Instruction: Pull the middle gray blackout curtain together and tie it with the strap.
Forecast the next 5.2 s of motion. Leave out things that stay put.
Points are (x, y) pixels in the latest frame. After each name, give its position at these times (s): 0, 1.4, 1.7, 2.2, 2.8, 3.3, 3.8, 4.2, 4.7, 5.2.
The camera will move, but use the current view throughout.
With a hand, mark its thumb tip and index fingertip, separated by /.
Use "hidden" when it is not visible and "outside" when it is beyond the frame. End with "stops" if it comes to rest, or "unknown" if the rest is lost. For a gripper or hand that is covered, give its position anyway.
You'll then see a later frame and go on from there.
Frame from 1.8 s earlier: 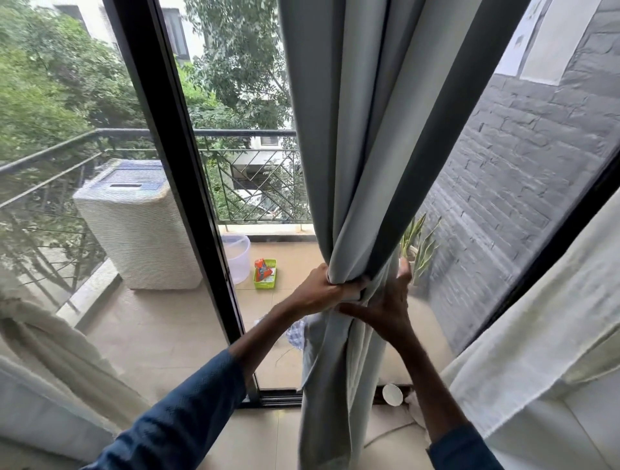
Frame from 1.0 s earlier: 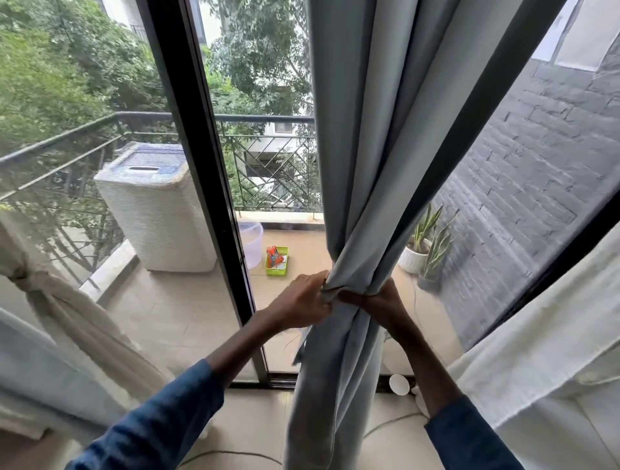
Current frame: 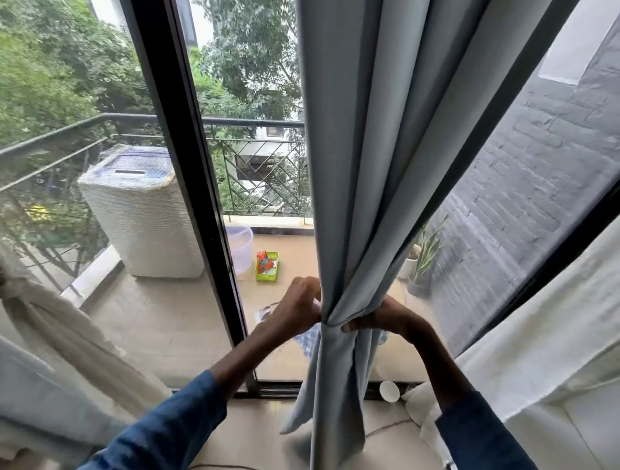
gray blackout curtain: (360, 233) (350, 211) (348, 208) (354, 213) (345, 226) (351, 231) (347, 233) (356, 232) (353, 223) (352, 223)
gray fabric tie strap: (325, 325) (393, 295) (377, 347) (366, 318) (345, 305) (339, 324) (340, 326) (344, 321) (349, 304) (353, 304)
left hand: (329, 306)/(325, 308) (358, 286)/(338, 279) (352, 275)/(330, 277) (362, 275)/(338, 283) (340, 303)/(348, 299) (325, 317)/(333, 319) (332, 315)/(328, 316) (339, 305)/(344, 307) (341, 292)/(332, 294) (345, 289)/(343, 313)
right hand: (343, 332)/(340, 298) (410, 295)/(409, 292) (372, 347)/(362, 327) (363, 321)/(367, 307) (340, 306)/(341, 297) (346, 322)/(338, 313) (341, 310)/(336, 302) (353, 313)/(344, 317) (366, 311)/(345, 290) (388, 301)/(355, 285)

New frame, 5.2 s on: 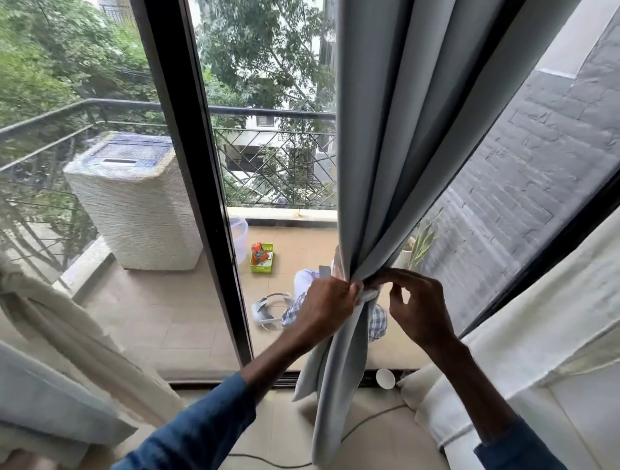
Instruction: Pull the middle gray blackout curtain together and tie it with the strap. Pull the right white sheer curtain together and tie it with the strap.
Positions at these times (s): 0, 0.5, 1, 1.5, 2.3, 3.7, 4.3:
left hand: (358, 280)/(356, 304) (401, 301)/(407, 295) (508, 288)/(521, 287) outside unknown
right hand: (402, 292)/(370, 276) (438, 302)/(419, 293) (592, 314)/(569, 294) outside unknown

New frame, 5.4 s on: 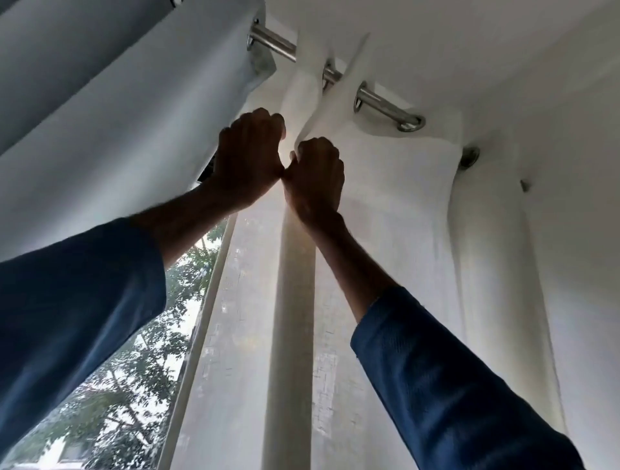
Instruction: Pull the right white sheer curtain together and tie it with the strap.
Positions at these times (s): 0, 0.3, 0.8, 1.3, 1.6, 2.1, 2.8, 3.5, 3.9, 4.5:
white sheer curtain: (325, 310) (323, 321) (385, 339) (375, 351) (372, 334) (369, 337) (372, 407) (367, 415) (373, 411) (370, 419)
left hand: (266, 145)/(277, 130) (302, 176)/(309, 176) (351, 229)/(352, 240) (330, 240)/(323, 237) (306, 245)/(303, 246) (302, 243)/(298, 243) (336, 305)/(329, 309) (339, 323)/(331, 331) (362, 346)/(347, 332) (310, 354)/(334, 341)
right hand: (302, 158)/(298, 171) (317, 193)/(316, 188) (359, 246)/(356, 240) (343, 270)/(356, 288) (419, 253)/(463, 254) (351, 232)/(355, 243) (350, 310)/(354, 319) (359, 316)/(367, 281) (352, 297)/(363, 283) (383, 332)/(374, 303)

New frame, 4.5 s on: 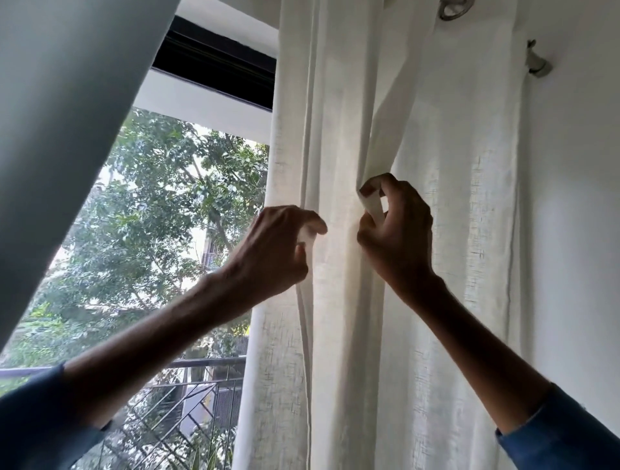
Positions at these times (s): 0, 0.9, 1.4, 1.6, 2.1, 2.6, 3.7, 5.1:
white sheer curtain: (358, 291) (350, 330) (374, 297) (379, 286) (372, 291) (366, 311) (379, 288) (329, 455)
left hand: (301, 241)/(325, 229) (352, 230)/(331, 244) (328, 235)/(323, 201) (313, 246)/(306, 181) (311, 243)/(354, 184) (318, 234)/(345, 233) (332, 234)/(317, 247) (350, 349)/(355, 346)
right hand: (374, 219)/(366, 191) (323, 257)/(364, 200) (433, 222)/(461, 196) (441, 210)/(494, 201) (390, 195)/(385, 203) (368, 225)/(374, 243) (427, 216)/(464, 223) (364, 431)/(350, 413)

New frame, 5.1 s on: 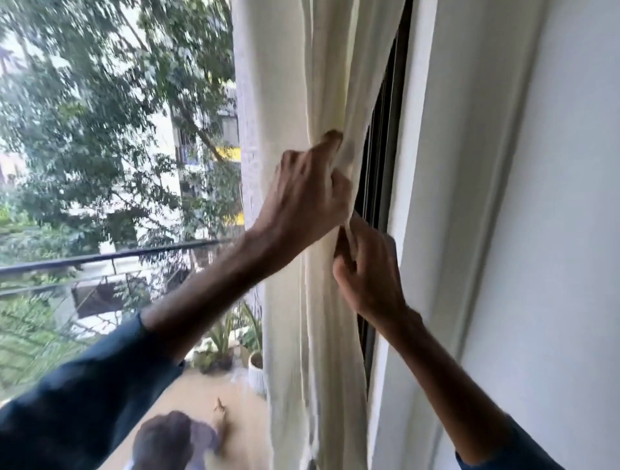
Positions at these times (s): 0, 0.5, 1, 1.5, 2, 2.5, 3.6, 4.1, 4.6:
white sheer curtain: (315, 262) (331, 236) (310, 281) (304, 309) (305, 318) (309, 321) (314, 322) (330, 327) (321, 324)
white fabric tie strap: (312, 451) (312, 451) (312, 451) (312, 451) (294, 460) (278, 454) outside outside outside
left hand: (329, 171)/(335, 166) (349, 274)/(351, 244) (312, 386)/(299, 349) (303, 443)/(299, 441) (311, 455)/(312, 454) (318, 464)/(307, 443) (292, 400)/(298, 391) unknown
right hand: (345, 244)/(332, 232) (324, 329)/(327, 340) (313, 351)/(310, 355) (313, 403)/(316, 412) (312, 410)/(312, 422) (315, 413)/(313, 430) (300, 422)/(291, 414) (310, 449)/(300, 433) (321, 459)/outside

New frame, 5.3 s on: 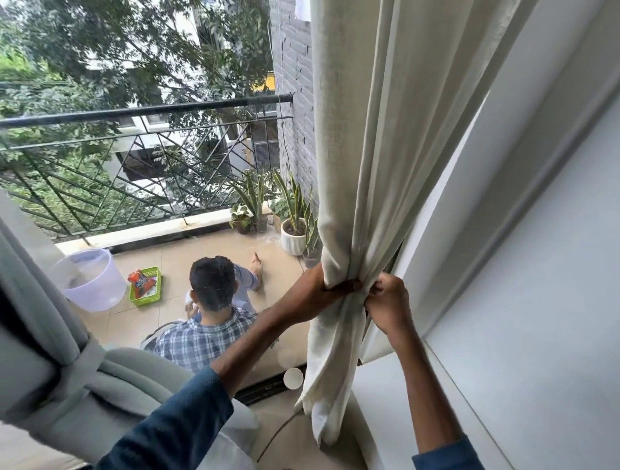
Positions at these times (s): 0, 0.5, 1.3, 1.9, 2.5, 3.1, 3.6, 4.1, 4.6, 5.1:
white sheer curtain: (368, 184) (368, 186) (377, 194) (378, 197) (376, 197) (358, 193) (345, 193) (336, 192) (366, 205) (381, 206)
white fabric tie strap: (372, 293) (358, 293) (325, 292) (358, 336) (372, 352) (358, 311) (356, 298) (358, 301) (361, 318) (305, 297)
left hand: (358, 284)/(352, 272) (358, 281)/(326, 295) (323, 300)/(310, 309) (341, 314)/(341, 329) (360, 314)/(322, 290) (364, 298)/(353, 288) (352, 279)/(344, 281) (342, 281)/(338, 285) (359, 318)/(362, 296) (351, 334)/(336, 324)
right hand: (360, 292)/(362, 293) (341, 306)/(336, 291) (341, 293)/(352, 296) (344, 290)/(362, 313) (340, 296)/(350, 308) (338, 323)/(352, 289) (364, 303)/(360, 294) (390, 299)/(387, 295) (355, 284)/(357, 289) (321, 314)/(327, 304)

